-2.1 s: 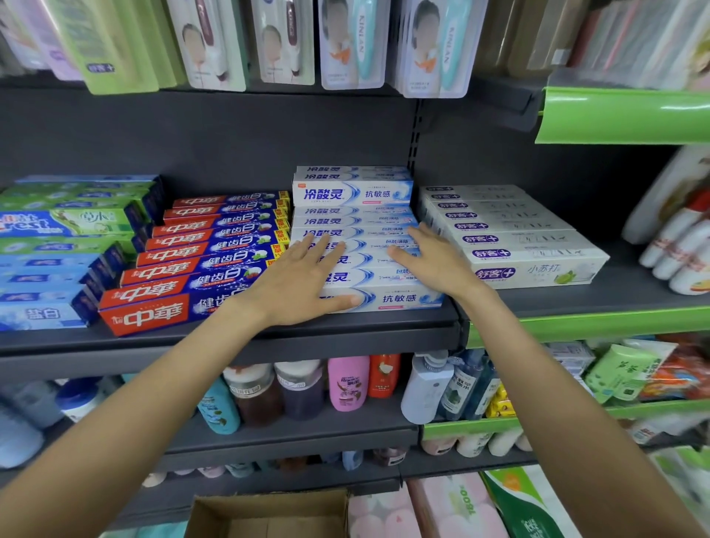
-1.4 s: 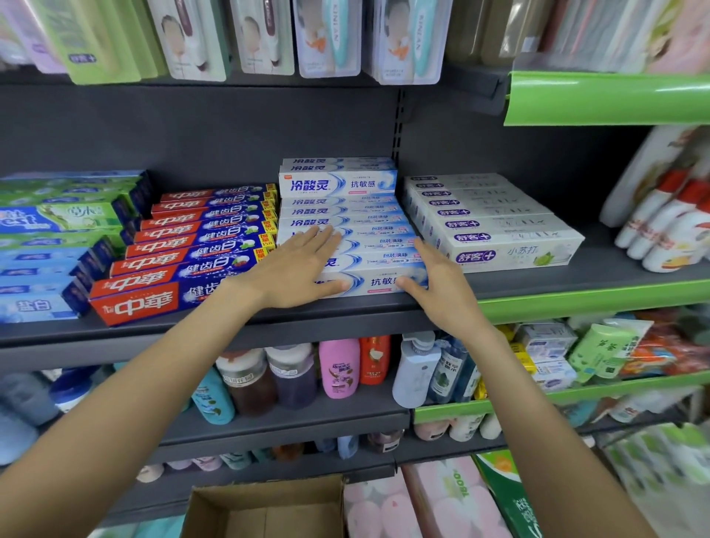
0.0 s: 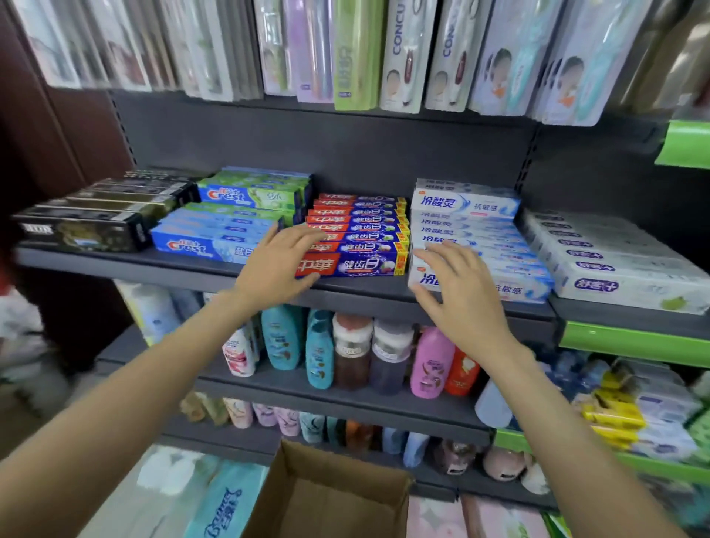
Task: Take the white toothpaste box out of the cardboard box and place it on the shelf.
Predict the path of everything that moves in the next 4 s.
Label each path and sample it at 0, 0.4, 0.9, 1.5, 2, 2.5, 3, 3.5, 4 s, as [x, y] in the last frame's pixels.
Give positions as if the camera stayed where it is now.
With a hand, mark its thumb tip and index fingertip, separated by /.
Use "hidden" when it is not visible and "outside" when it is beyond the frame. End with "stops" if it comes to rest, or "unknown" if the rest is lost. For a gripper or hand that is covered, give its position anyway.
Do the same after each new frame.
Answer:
left hand: [317, 273]/[321, 234] [319, 253]/[334, 220] [346, 253]/[356, 215] [344, 252]/[351, 212] [344, 252]/[351, 214] [342, 252]/[351, 214] [341, 255]/[350, 219] [349, 249]/[347, 208] [348, 249]/[346, 209]
right hand: [414, 280]/[419, 254] [360, 251]/[363, 226] [376, 202]/[386, 186] [358, 217]/[378, 204] [378, 221]/[384, 231] [374, 205]/[383, 197] [360, 202]/[369, 199] [361, 203]/[386, 195] [360, 201]/[373, 190]

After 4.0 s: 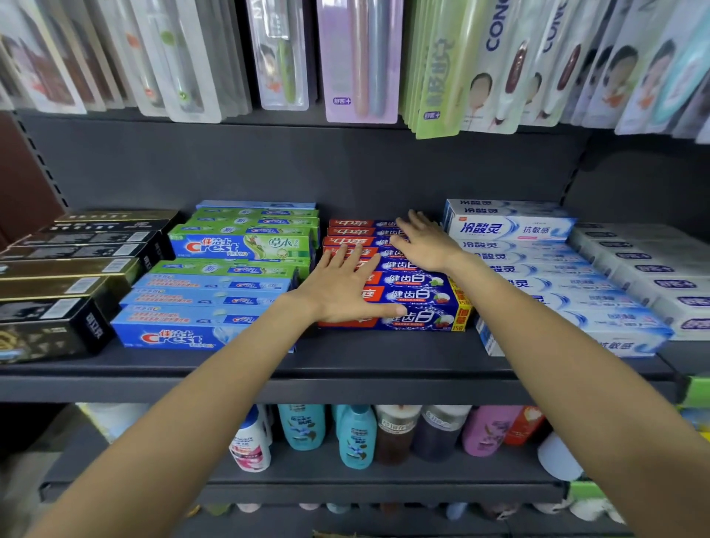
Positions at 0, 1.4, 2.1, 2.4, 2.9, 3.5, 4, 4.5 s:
left hand: [402, 311]/[378, 250] [372, 318]/[351, 256] [246, 325]/[252, 284] [216, 345]/[212, 278] [224, 338]/[237, 274] [228, 335]/[225, 264] [228, 328]/[231, 259] [219, 329]/[229, 260]
right hand: [388, 235]/[396, 218] [435, 315]/[441, 271] [324, 326]/[328, 284] [243, 329]/[259, 281] [262, 278]/[286, 235] [257, 245]/[291, 195] [244, 242]/[280, 204] [259, 236]/[283, 197]

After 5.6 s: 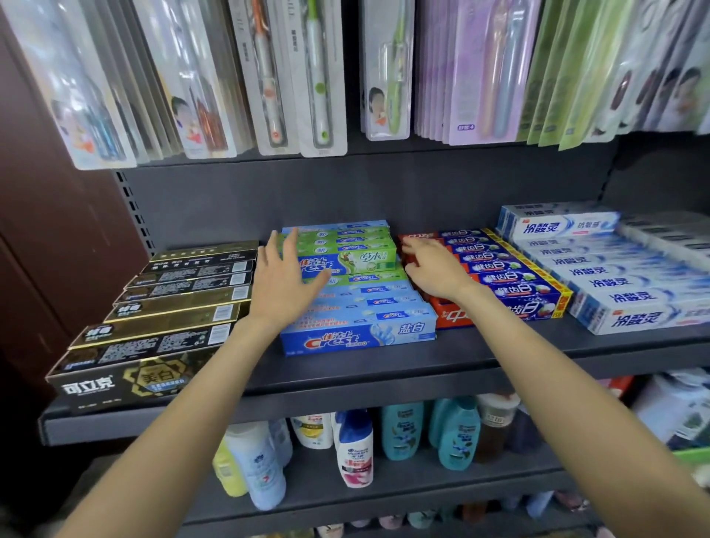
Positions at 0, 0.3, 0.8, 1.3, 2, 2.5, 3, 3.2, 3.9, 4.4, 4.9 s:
left hand: [331, 267]/[292, 228] [327, 275]/[303, 242] [326, 266]/[298, 241] [322, 262]/[302, 239] [346, 324]/[299, 272] [333, 336]/[297, 285] [332, 337]/[299, 287] [339, 330]/[302, 283] [325, 293]/[285, 266] [319, 277]/[271, 241] [331, 244]/[290, 233]
right hand: [408, 263]/[404, 236] [401, 269]/[402, 247] [419, 266]/[413, 246] [403, 277]/[401, 258] [397, 292]/[407, 284] [428, 313]/[433, 290] [393, 326]/[407, 290] [384, 288]/[399, 258] [371, 282]/[386, 270] [378, 256]/[390, 233] [352, 234]/[367, 220]

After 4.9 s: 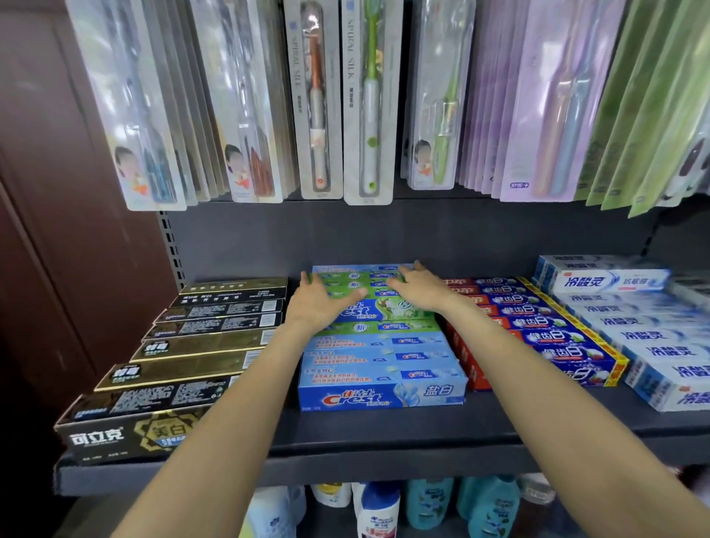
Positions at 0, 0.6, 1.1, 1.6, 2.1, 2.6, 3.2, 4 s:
left hand: [365, 289]/[321, 273] [365, 294]/[319, 268] [378, 325]/[361, 279] [373, 394]/[362, 339] [353, 407]/[348, 361] [170, 436]/[192, 361] [52, 354]/[82, 328] [110, 324]/[118, 295]
right hand: [385, 278]/[400, 263] [387, 278]/[398, 263] [454, 297]/[444, 278] [431, 377]/[431, 352] [396, 388]/[392, 354] [231, 341]/[251, 312] [201, 370]/[234, 327] [209, 330]/[241, 293]

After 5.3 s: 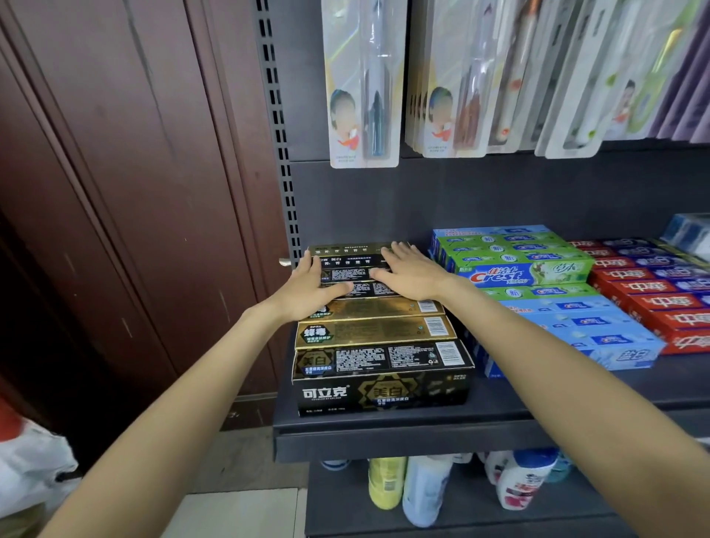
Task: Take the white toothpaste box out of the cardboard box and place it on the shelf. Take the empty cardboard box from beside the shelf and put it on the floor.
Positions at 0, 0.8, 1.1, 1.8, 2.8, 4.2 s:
left hand: [355, 283]/[323, 251] [675, 531]/[638, 477] outside outside unknown
right hand: [371, 267]/[385, 244] outside/[690, 486] outside outside outside unknown

